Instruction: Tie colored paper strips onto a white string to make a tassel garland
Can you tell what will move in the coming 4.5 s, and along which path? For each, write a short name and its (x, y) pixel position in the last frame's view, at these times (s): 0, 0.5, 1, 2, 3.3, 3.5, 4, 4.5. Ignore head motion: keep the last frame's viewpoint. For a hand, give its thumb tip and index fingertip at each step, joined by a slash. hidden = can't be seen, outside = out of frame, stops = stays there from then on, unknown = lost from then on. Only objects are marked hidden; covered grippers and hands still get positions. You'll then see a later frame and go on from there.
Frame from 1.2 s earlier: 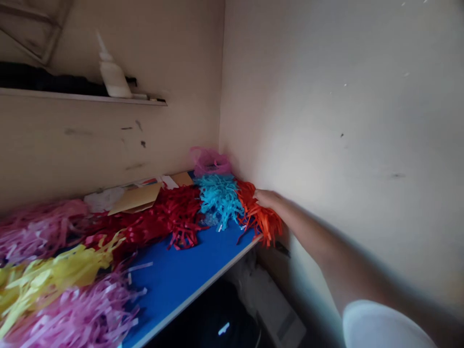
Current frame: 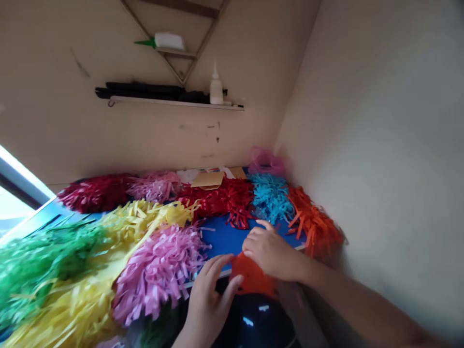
orange fringed paper tassel: (252, 274) (237, 290) (229, 280) (241, 240) (229, 248) (230, 248) (231, 244) (231, 243)
left hand: (237, 273)/(234, 256) (230, 279)/(236, 277) (215, 277)/(210, 285) (226, 262)/(236, 250) (220, 242)/(215, 248) (220, 242)/(214, 247) (224, 257)/(228, 255) (224, 250)/(224, 248)
right hand: (245, 250)/(246, 256) (243, 263)/(240, 270) (241, 261)/(237, 264) (281, 230)/(275, 217) (240, 241)/(244, 246) (240, 240)/(245, 244) (245, 252)/(238, 245) (241, 246)/(242, 244)

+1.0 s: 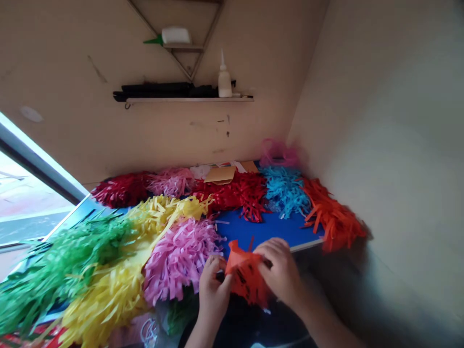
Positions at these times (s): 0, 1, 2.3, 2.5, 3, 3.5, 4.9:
orange fringed paper tassel: (245, 271) (256, 233) (244, 240) (244, 241) (245, 236) (246, 235) (246, 233)
left hand: (232, 267)/(227, 274) (241, 254)/(250, 243) (234, 234)/(230, 240) (235, 234)/(229, 240) (239, 249)/(243, 247) (239, 243)/(239, 240) (240, 235)/(242, 238)
right hand: (257, 253)/(253, 256) (297, 224)/(290, 211) (254, 234)/(259, 239) (254, 233)/(259, 237) (260, 245)/(253, 238) (255, 239)/(257, 237) (250, 232)/(251, 231)

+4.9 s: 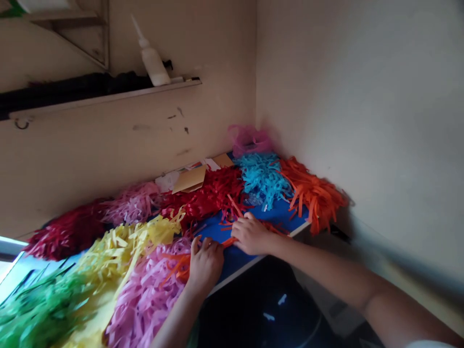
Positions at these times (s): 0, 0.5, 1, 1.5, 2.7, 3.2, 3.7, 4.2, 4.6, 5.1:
orange fringed paper tassel: (228, 243) (229, 245) (230, 245) (227, 245) (228, 251) (230, 253) (230, 253) (231, 251) (229, 247) (252, 313)
left hand: (220, 249)/(224, 251) (216, 251)/(216, 254) (216, 251)/(222, 250) (222, 249)/(225, 250) (216, 256)/(215, 262) (218, 261)/(221, 261) (218, 264)/(220, 264) (219, 259)/(226, 253) (224, 249)/(227, 254) (236, 320)/(250, 304)
right hand: (231, 241)/(234, 238) (243, 237)/(248, 237) (241, 236)/(241, 236) (233, 238)/(237, 239) (241, 239)/(246, 240) (242, 243)/(243, 246) (242, 245)/(245, 245) (239, 242)/(240, 241) (235, 243)/(240, 245) (243, 302)/(248, 306)

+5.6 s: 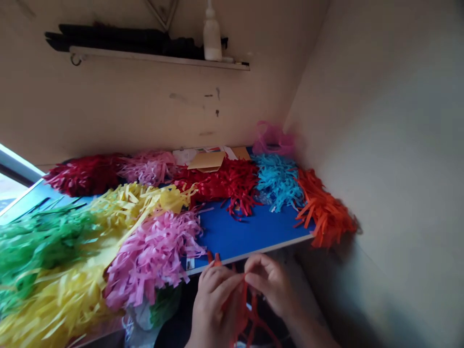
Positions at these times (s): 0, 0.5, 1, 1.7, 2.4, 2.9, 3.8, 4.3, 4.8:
orange fringed paper tassel: (243, 302) (232, 304) (221, 308) (225, 314) (222, 322) (225, 324) (242, 347) (229, 317) (221, 319)
white string: hidden hidden hidden hidden hidden hidden (266, 302) (298, 271) (283, 310)
left hand: (238, 285)/(247, 281) (230, 284)/(232, 285) (224, 277)/(224, 276) (225, 294)/(231, 296) (227, 298)/(228, 298) (228, 303)/(234, 304) (262, 309)/(255, 318) (238, 290)/(231, 299) (232, 314)/(228, 311)
right hand: (245, 276)/(248, 278) (256, 224)/(254, 226) (260, 219)/(256, 219) (234, 292)/(232, 291) (235, 295)/(236, 298) (240, 295)/(238, 300) (270, 315)/(267, 318) (386, 257)/(381, 250) (335, 250)/(326, 252)

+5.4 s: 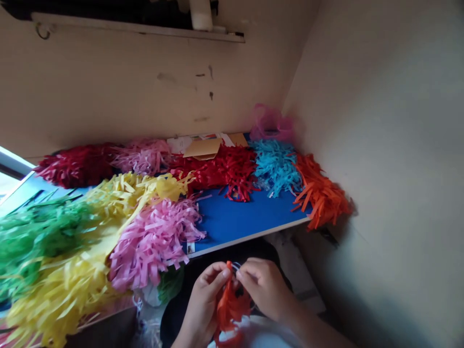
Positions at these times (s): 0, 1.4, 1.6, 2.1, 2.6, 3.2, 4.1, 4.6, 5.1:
orange fringed paper tassel: (231, 304) hidden (239, 292) stops
white string: (236, 267) (276, 240) (274, 247) (298, 246) (269, 250) (234, 255) (226, 266) (288, 258) (240, 230)
blue fringed paper tassel: (278, 175) (284, 182) (280, 204) (278, 234) (232, 291) (223, 303) (226, 308) (195, 297) (231, 276)
left hand: (231, 271)/(228, 271) (250, 270)/(253, 263) (267, 237)/(268, 234) (278, 238)/(278, 242) (230, 268)/(230, 272) (225, 277)/(224, 279) (228, 282)/(230, 277) (236, 287)/(236, 287) (219, 268)/(223, 265)
right hand: (240, 271)/(244, 292) (296, 193)/(290, 190) (293, 217)/(285, 209) (324, 241)/(304, 243) (235, 261)/(234, 271) (228, 262)/(227, 269) (223, 267)/(225, 273) unknown

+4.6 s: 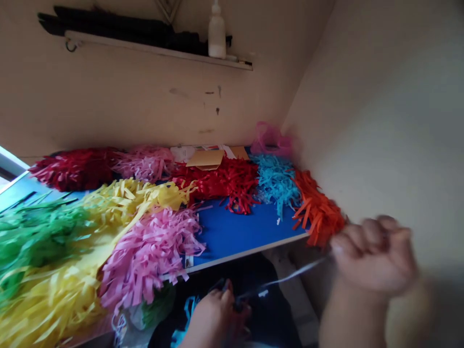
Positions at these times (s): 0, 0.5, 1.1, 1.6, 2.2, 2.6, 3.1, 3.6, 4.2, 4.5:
white string: (290, 276) (241, 245) (243, 246) (246, 247) (245, 253) (246, 254) (251, 253) (287, 283) (279, 278) (275, 276)
blue fringed paper tassel: (188, 319) (231, 295) (216, 293) stops
red fringed paper tassel: (215, 182) (215, 182) (216, 184) (215, 185) (213, 186) (162, 137) (205, 219) (238, 237) (231, 236) (233, 233)
left hand: (235, 309)/(235, 308) (220, 285)/(224, 282) (214, 188)/(213, 194) (211, 186)/(213, 188) (207, 183)/(209, 180) (130, 112)/(126, 104) (212, 247)/(227, 224) (238, 251)/(250, 240) (219, 266)/(231, 241) (227, 242)/(228, 242)

